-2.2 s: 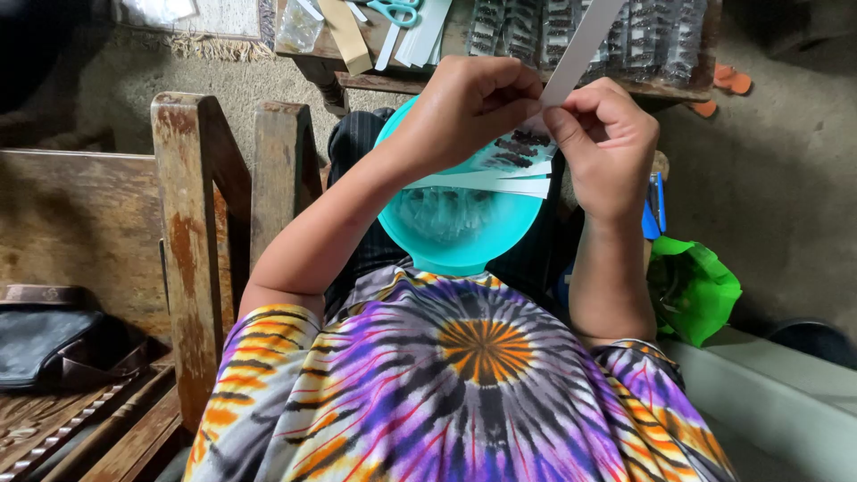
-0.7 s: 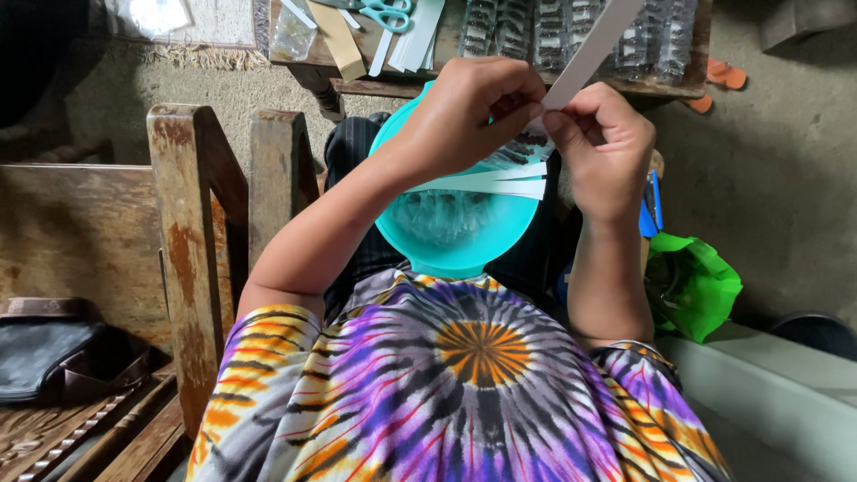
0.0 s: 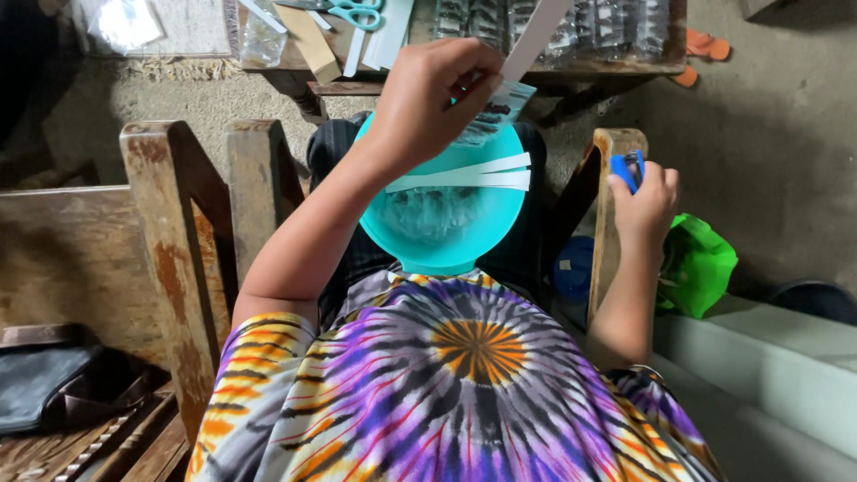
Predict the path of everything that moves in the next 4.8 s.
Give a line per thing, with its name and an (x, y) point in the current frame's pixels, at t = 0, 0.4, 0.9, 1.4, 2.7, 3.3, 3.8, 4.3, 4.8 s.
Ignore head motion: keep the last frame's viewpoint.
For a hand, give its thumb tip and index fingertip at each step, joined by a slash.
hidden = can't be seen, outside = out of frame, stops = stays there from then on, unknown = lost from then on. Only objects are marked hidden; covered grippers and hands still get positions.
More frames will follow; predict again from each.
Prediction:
blue stapler: (628, 171) (596, 116) (533, 135) (537, 135) (617, 169) (605, 170) (619, 183) stops
white card strip with attached spice packets: hidden hidden (415, 134) (457, 130) (356, 64) (451, 116) (443, 140) (483, 151) (483, 151)
left hand: (492, 79)/(491, 81) (486, 89)/(487, 88) (497, 106)/(493, 115) (516, 204)/(525, 89) (459, 89)/(466, 46) (446, 121)/(454, 125) (464, 126)/(458, 147) (474, 213)/(476, 198) (472, 196)/(468, 195)
right hand: (611, 180)/(640, 172) (581, 142)/(595, 90) (506, 153)/(527, 105) (517, 164)/(552, 112) (596, 164)/(635, 159) (591, 158)/(607, 147) (541, 169)/(544, 159) (544, 176)/(548, 169) (532, 173)/(530, 168)

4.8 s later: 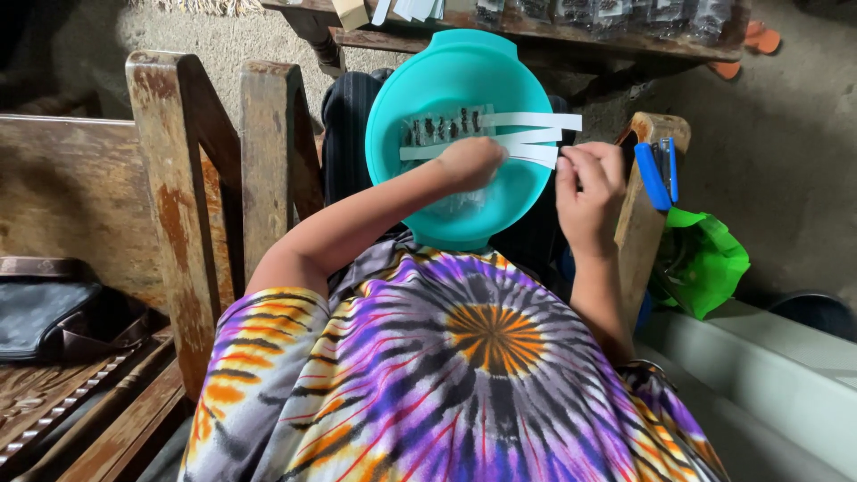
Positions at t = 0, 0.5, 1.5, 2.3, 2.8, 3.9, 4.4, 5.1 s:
left hand: (492, 172)/(487, 170) (530, 151)/(513, 148) (515, 130)/(527, 77) (511, 128)/(520, 67) (517, 126)/(515, 56) (506, 124)/(509, 70) (508, 100)/(473, 106) (494, 107)/(501, 108)
right hand: (566, 155)/(565, 149) (508, 162)/(510, 158) (536, 125)/(536, 132) (549, 129)/(658, 59) (540, 119)/(540, 128) (555, 112)/(606, 111) (539, 108)/(579, 127) (528, 115)/(545, 115)

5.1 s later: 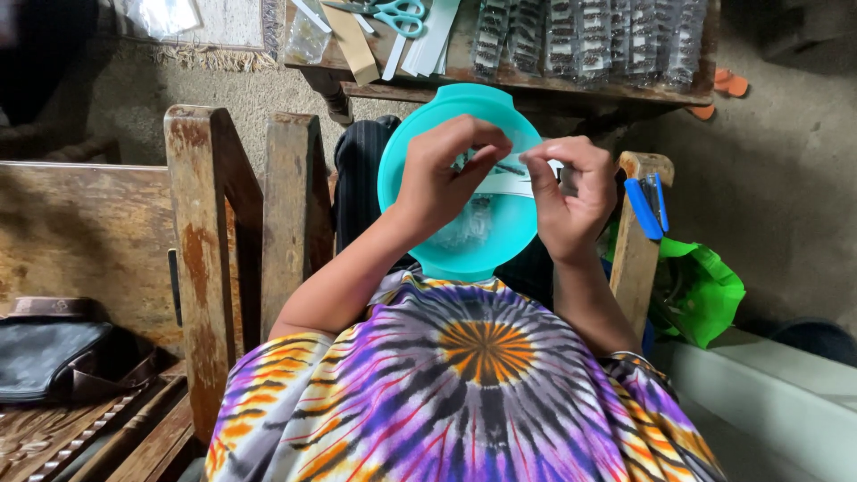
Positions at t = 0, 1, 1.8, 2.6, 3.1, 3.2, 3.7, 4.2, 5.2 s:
small clear packet of dark spice: (509, 165) (512, 166) (509, 173) (511, 171) (517, 163) (532, 171) (515, 166) (509, 163) (516, 155)
left hand: (502, 147)/(509, 147) (513, 141)/(516, 129) (500, 143)/(510, 146) (505, 141)/(510, 146) (507, 145)/(517, 144) (477, 131)/(484, 131) (511, 145)/(503, 152) (491, 150)/(510, 147) (503, 141)/(510, 125)
right hand: (533, 153)/(547, 153) (547, 141)/(546, 145) (520, 144)/(516, 142) (539, 142)/(534, 131) (536, 153)/(533, 160) (564, 145)/(561, 148) (526, 155)/(523, 159) (534, 147)/(533, 147) (522, 147)/(534, 131)

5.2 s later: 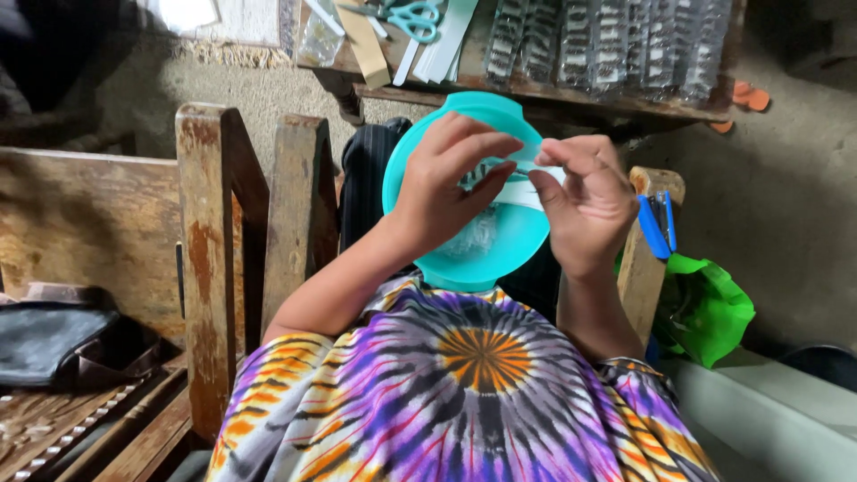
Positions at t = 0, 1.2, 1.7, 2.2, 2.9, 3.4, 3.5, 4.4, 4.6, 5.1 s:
white card strip with attached spice packets: (487, 169) (487, 169) (487, 169) (487, 169) (487, 169) (487, 169) (487, 169) (537, 172) (580, 175) (556, 204)
small clear packet of dark spice: (524, 170) (512, 182) (523, 190) (538, 189) (599, 193) (619, 224) (620, 227) (617, 225) (616, 225) (570, 212)
left hand: (511, 156)/(519, 142) (510, 168)/(517, 167) (520, 182)/(520, 187) (515, 180)/(518, 186) (479, 145)/(483, 141) (501, 155)/(497, 159) (503, 155)/(500, 161) (510, 168)/(507, 169) (539, 170)/(541, 157) (553, 144)/(549, 141)
right hand: (530, 162)/(544, 147) (520, 166)/(520, 166) (534, 175)/(524, 181) (526, 187)/(528, 173) (620, 194)/(623, 202) (642, 231)/(643, 234) (642, 235)/(645, 238) (636, 231)/(637, 236) (635, 230)/(636, 234) (592, 217)/(589, 219)

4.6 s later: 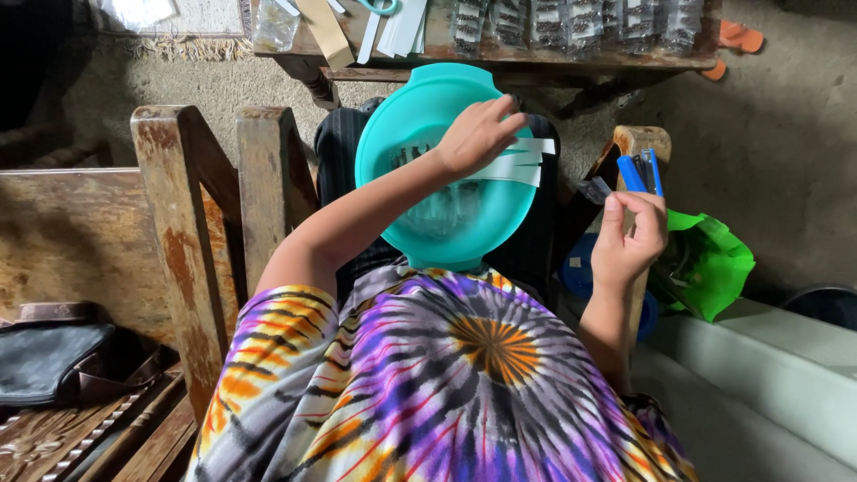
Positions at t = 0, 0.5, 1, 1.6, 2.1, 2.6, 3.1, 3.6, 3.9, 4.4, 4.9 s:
white card strip with attached spice packets: (498, 146) (465, 163) (366, 198) (346, 223) (356, 247) (355, 266) (350, 265) (324, 280) (335, 261) (348, 253) hidden
small clear packet of dark spice: (596, 190) (546, 181) (523, 161) (490, 132) (496, 149) (496, 153) (493, 151) (492, 152) (492, 147) (495, 142) (483, 132)
left hand: (517, 139)/(517, 126) (526, 110)/(522, 107) (525, 74)/(510, 74) (506, 90)/(505, 90) (499, 102)/(513, 97) (510, 108)/(513, 112) (514, 111)/(517, 109) (510, 108)/(513, 109) (508, 103)/(512, 106) (502, 115)/(502, 114) (488, 98)/(484, 100)
right hand: (616, 193)/(617, 197) (569, 184)/(566, 187) (489, 143)/(488, 142) (497, 129)/(496, 130) (514, 122)/(515, 124) (514, 124)/(514, 119) (511, 122)/(511, 118) (503, 123)/(504, 116) (510, 118)/(511, 117) (515, 114)/(515, 114) (600, 117)/(606, 97)

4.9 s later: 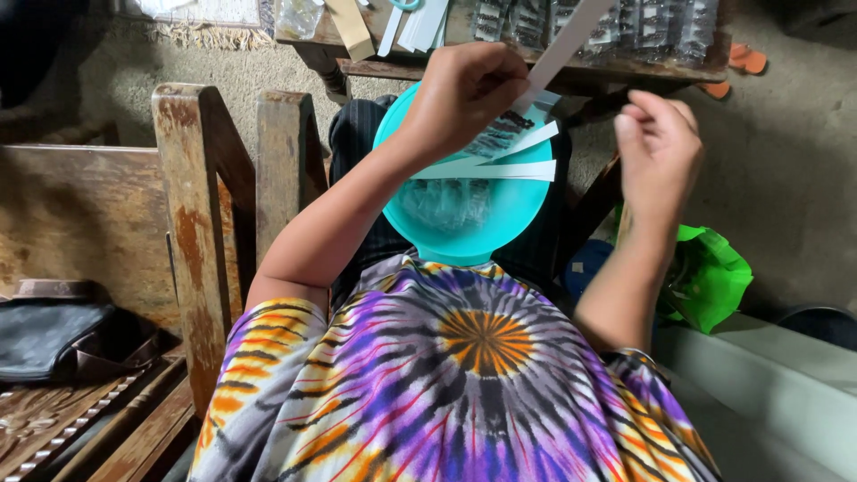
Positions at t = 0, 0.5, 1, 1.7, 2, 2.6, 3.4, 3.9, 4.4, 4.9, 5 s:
blue stapler: (652, 175) (651, 168) (594, 146) (559, 154) (569, 156) (555, 165) (652, 182) (653, 181) (652, 178) (649, 186) (648, 187)
white card strip with attached spice packets: (522, 102) (520, 105) (532, 122) (545, 125) (548, 129) (540, 142) (495, 99) (499, 117) (506, 126) (496, 138) (496, 138)
small clear packet of dark spice: (516, 119) (513, 123) (522, 144) (528, 137) (530, 134) (512, 122) (492, 110) (494, 124) (499, 130) (493, 138) (493, 138)
left hand: (523, 85)/(520, 87) (522, 87)/(517, 93) (531, 113)/(542, 102) (539, 124)/(546, 116) (544, 170)/(560, 107) (551, 202)/(557, 132) (480, 129)/(481, 99) (482, 135)/(489, 114) (487, 127)/(485, 123) (485, 166)/(481, 174) (482, 191)/(487, 195)
right hand: (625, 114)/(632, 95) (630, 170)/(665, 159) (563, 167)/(593, 107) (526, 162)/(557, 128) (532, 162)/(556, 131) (523, 170)/(552, 144) (626, 178)/(669, 169) (640, 173)/(681, 163) (612, 181)/(645, 166) (637, 175)/(663, 165) (639, 176)/(661, 168)

